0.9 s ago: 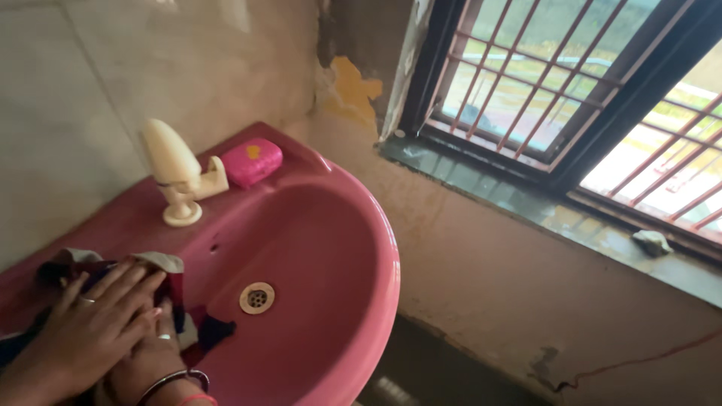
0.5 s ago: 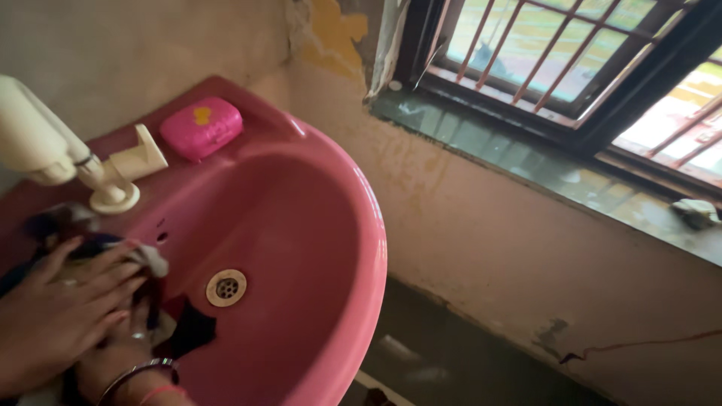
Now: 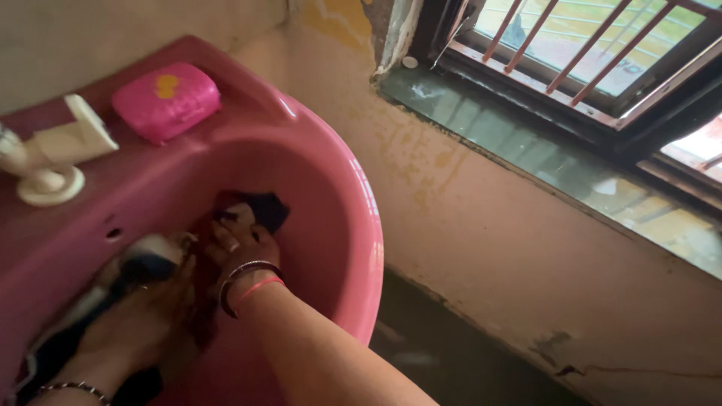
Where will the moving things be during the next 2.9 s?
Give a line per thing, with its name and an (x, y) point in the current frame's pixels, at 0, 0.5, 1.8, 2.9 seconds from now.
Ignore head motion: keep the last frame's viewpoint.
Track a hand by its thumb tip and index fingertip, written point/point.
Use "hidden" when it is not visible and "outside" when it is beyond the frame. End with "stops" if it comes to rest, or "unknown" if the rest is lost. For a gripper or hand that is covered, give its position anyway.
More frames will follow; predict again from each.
dark navy, red and white cloth: (164, 274) (198, 309) outside (334, 187)
left hand: (180, 318)/(192, 272) (225, 358)/(214, 306) outside/(322, 381) (332, 238)/(346, 183)
right hand: (210, 289)/(209, 245) (226, 338)/(224, 290) outside (352, 195)/(349, 166)

